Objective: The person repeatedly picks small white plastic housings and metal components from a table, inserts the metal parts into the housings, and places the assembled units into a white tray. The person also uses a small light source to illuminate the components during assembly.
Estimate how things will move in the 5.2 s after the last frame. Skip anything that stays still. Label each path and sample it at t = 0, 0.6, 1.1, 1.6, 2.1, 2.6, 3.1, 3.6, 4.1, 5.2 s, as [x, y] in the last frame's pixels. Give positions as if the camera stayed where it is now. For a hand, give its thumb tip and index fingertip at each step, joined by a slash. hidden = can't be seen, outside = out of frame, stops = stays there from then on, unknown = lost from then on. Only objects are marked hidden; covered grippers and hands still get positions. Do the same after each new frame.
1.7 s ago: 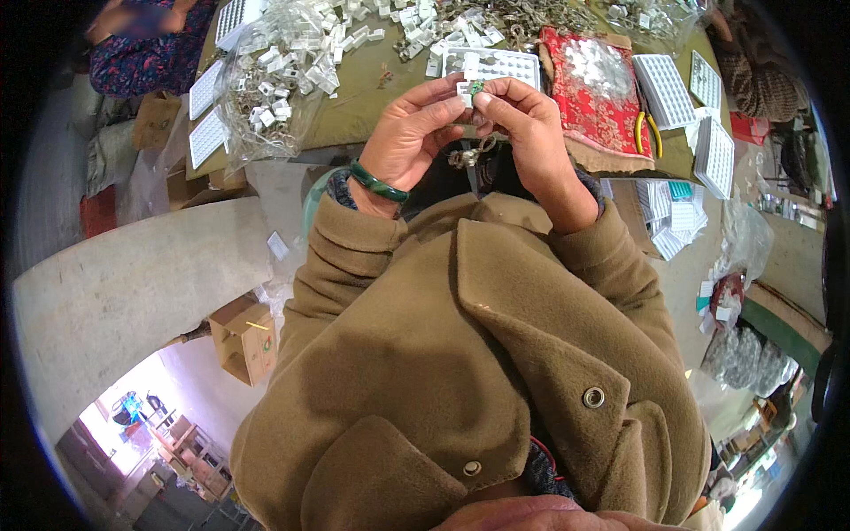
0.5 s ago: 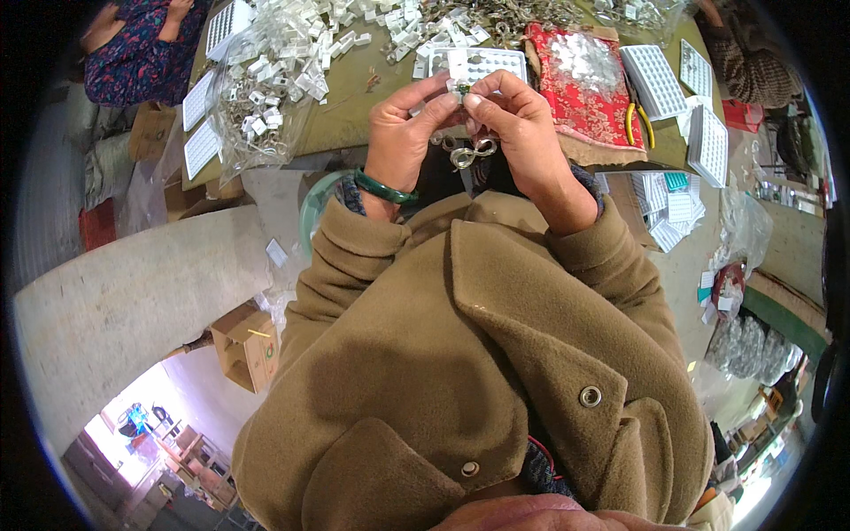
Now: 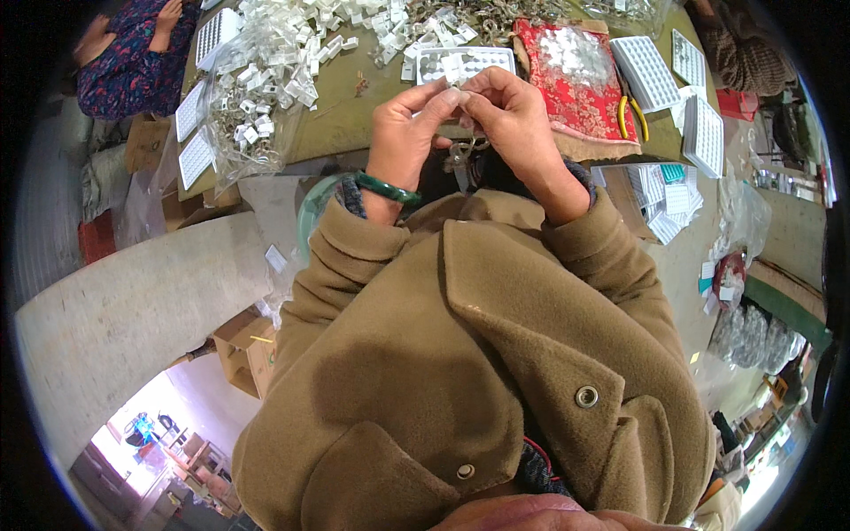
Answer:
white and clear plastic housing: [453, 80] [436, 86] [432, 80] [432, 102] [452, 107] [440, 92] [444, 102] [433, 97] [429, 94] hidden
white keychain light with metal clasp: [454, 153] [416, 131] [413, 130] [426, 139] [437, 147] [426, 134] [434, 155] [425, 133] [426, 132] hidden
left hand: [449, 93]/[450, 85] [424, 86]/[436, 80] [413, 88]/[427, 85] [428, 110]/[440, 102] [447, 116]/[458, 110] [432, 99]/[443, 94] [439, 107]/[445, 99] [427, 95]/[436, 97] [426, 94]/[437, 97] [460, 120]/[461, 108]
right hand: [463, 96]/[463, 96] [479, 93]/[481, 83] [475, 93]/[475, 89] [487, 54]/[484, 51] [482, 54]/[478, 46] [470, 67]/[477, 61] [460, 102]/[459, 95] [462, 51]/[451, 44] [462, 61]/[461, 57] [472, 134]/[482, 120]

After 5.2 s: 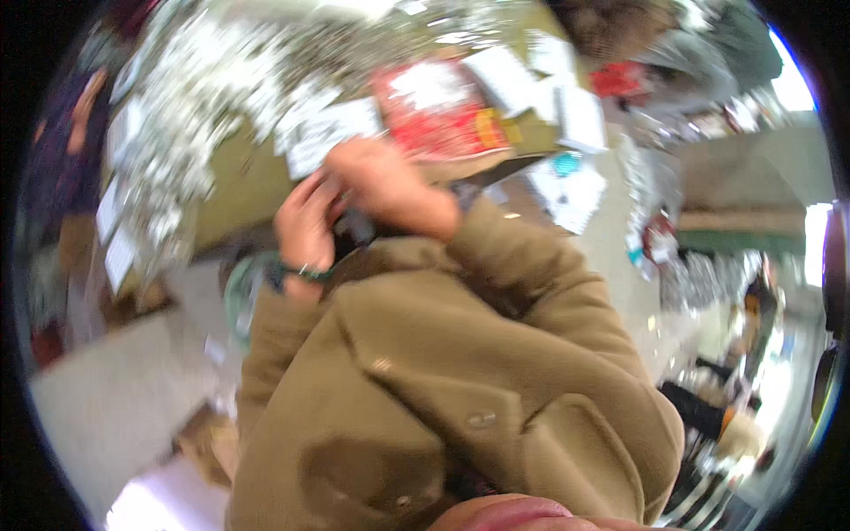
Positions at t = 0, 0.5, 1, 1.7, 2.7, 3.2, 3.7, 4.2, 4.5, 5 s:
white and clear plastic housing: hidden [328, 156] [347, 158] [345, 166] [388, 174] [388, 169] [389, 171] [394, 147] stops
white keychain light with metal clasp: hidden hidden [336, 203] [343, 208] [376, 207] [370, 207] [372, 210] [376, 188] stops
left hand: [328, 178]/[331, 167] [326, 160]/[338, 159] [334, 165]/[343, 163] [338, 166]/[360, 162] [383, 170]/[399, 178] [376, 164]/[399, 168] [376, 166]/[398, 171] [379, 144]/[395, 149] stops
right hand: [341, 188]/[346, 174] [330, 154]/[329, 163] [353, 148]/[341, 157] [353, 182]/[338, 150] [424, 116]/[424, 109] [417, 118]/[419, 112] [422, 122]/[423, 118] [439, 117]/[429, 108] [427, 128]/[420, 125] [409, 139]/[406, 138]

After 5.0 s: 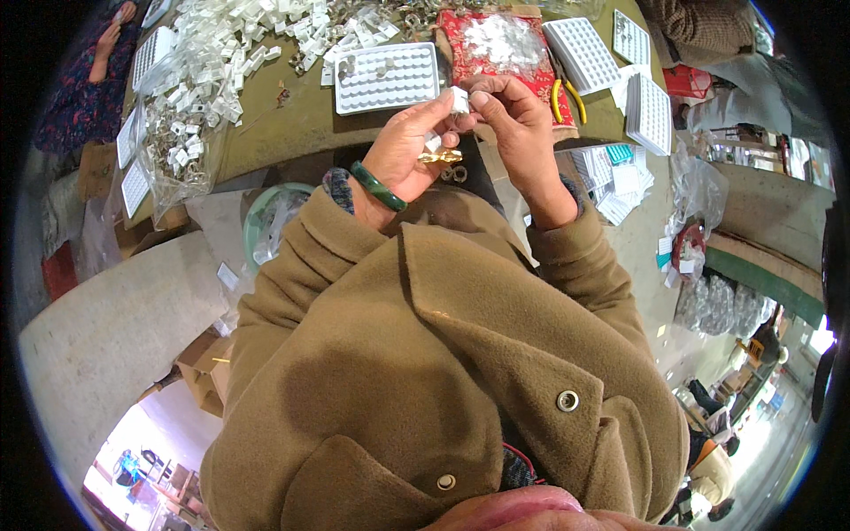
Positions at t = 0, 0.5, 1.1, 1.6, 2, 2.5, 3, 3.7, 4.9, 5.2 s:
white and clear plastic housing: [458, 101] [448, 102] [450, 103] [440, 108] [441, 112] [343, 120] hidden hidden hidden hidden
white keychain light with metal clasp: [433, 146] [423, 145] [422, 147] [412, 151] [417, 154] [342, 148] hidden hidden hidden hidden
small green circuit board: [282, 96] [282, 96] [282, 96] [282, 96] [282, 96] [282, 96] [290, 91] [307, 82] [399, 60] [399, 60]
left hand: [446, 92]/[464, 101] [436, 93]/[447, 107] [433, 94]/[450, 103] [429, 97]/[438, 109] [436, 100]/[443, 113] [333, 105]/[349, 113] [225, 116]/[243, 110] [299, 95]/[313, 103] [341, 95]/[355, 92] [321, 62]/[309, 65]
right hand: [479, 94]/[474, 92] [479, 96]/[463, 82] [470, 107]/[469, 99] [461, 108]/[459, 104] [462, 110]/[460, 100] [366, 69]/[365, 62] [295, 90]/[293, 88] [320, 78]/[306, 73] [402, 67]/[404, 66] [401, 69]/[405, 68]

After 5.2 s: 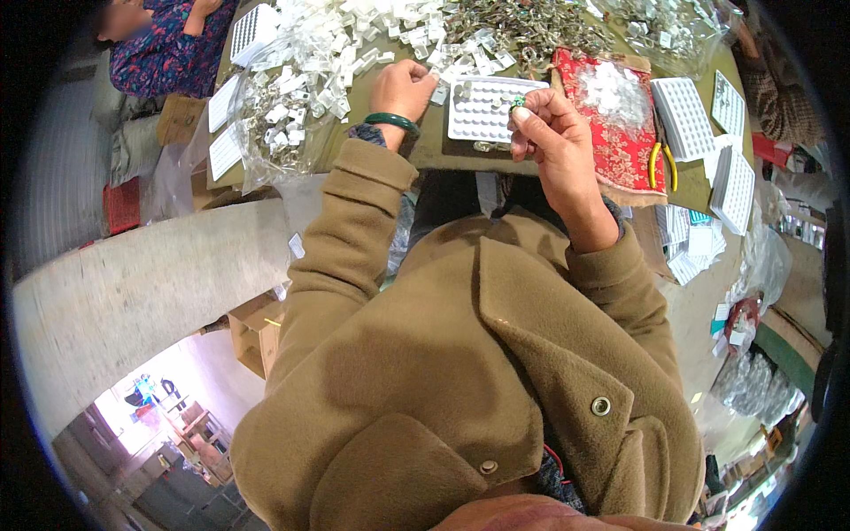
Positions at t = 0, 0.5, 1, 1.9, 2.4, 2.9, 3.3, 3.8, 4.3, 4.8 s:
small green circuit board: [518, 102] [495, 109] [492, 134] [499, 127] [494, 123] hidden hidden hidden hidden hidden
white and clear plastic housing: [437, 90] [429, 96] [462, 124] [488, 123] [488, 133] [477, 126] [471, 118] [457, 137] [483, 152] [461, 129]
left hand: [433, 75]/[421, 75] [409, 99]/[414, 97] [451, 128]/[470, 123] [480, 133]/[485, 112] [496, 136]/[495, 107] [470, 123]/[483, 120] [449, 116]/[467, 110] [445, 144]/[460, 134] [481, 160]/[492, 154] [456, 136]/[471, 131]
right hand: [519, 112]/[522, 111] [498, 120]/[502, 120] [499, 145]/[494, 140] [510, 135]/[501, 137] [502, 130]/[500, 127] [512, 134]/[506, 114] [512, 129]/[509, 123] [538, 105]/[537, 101] [517, 87]/[515, 81] [507, 101]/[508, 90]

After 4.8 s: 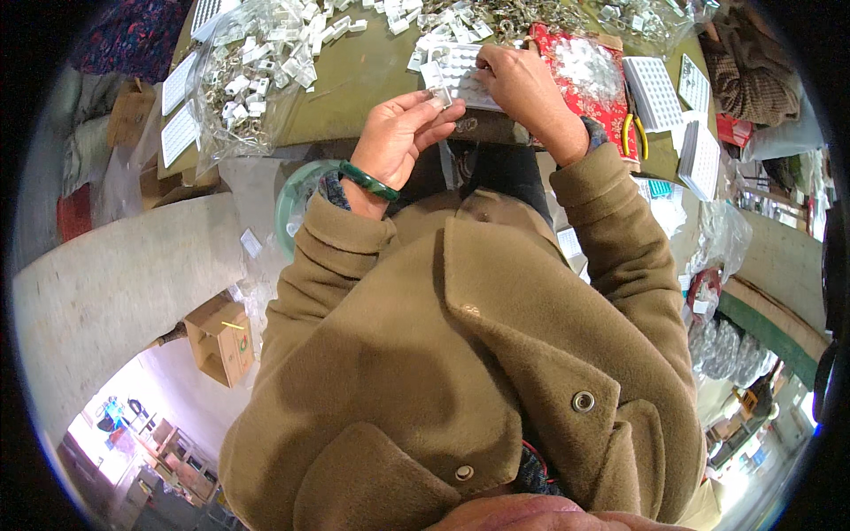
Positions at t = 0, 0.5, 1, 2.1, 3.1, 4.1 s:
white and clear plastic housing: [440, 93] [443, 102] [427, 93] [449, 102] [453, 108] [494, 106]
left hand: [434, 100]/[448, 96] [436, 107]/[448, 101] [416, 98]/[424, 93] [440, 102]/[453, 99] [444, 104]/[458, 97] [472, 109]/[489, 103]
right hand: [483, 70]/[483, 60] [455, 101]/[459, 91] [451, 74]/[441, 68] [468, 92]/[463, 82] [474, 105]/[466, 98] [506, 92]/[484, 100]

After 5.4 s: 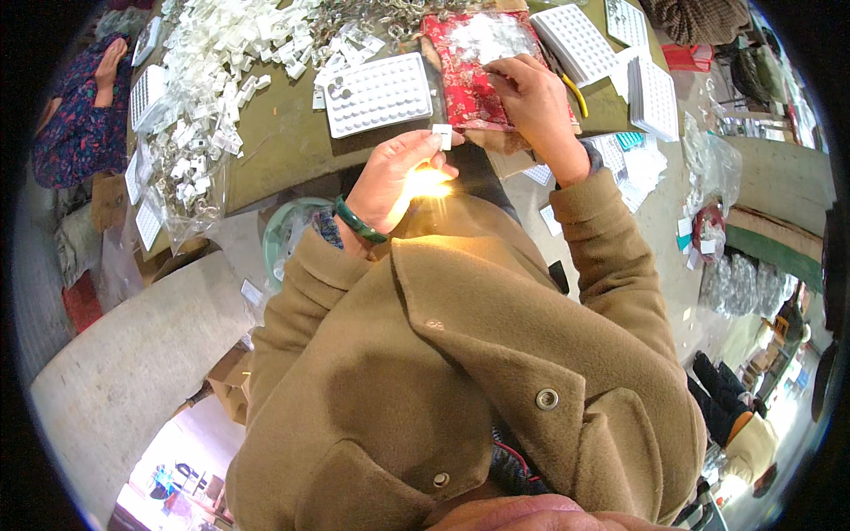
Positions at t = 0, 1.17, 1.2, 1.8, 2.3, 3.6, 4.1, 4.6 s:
white and clear plastic housing: [442, 137] [435, 117] [435, 118] [427, 116] [411, 108] [376, 110] hidden hidden
small green circuit board: hidden hidden hidden hidden hidden [434, 8] [409, 86] [404, 86]
left hand: [434, 137]/[458, 140] [424, 113]/[441, 119] [424, 113]/[439, 121] [418, 112]/[430, 113] [413, 105]/[429, 101] [370, 77]/[386, 66] [354, 78]/[372, 68] [389, 100]/[406, 101]
right hand: [492, 79]/[490, 70] [452, 109]/[445, 105] [452, 109]/[444, 106] [444, 109]/[438, 102] [471, 0]/outside [434, 6]/[432, 9] [411, 86]/[406, 82] [410, 90]/[404, 71]

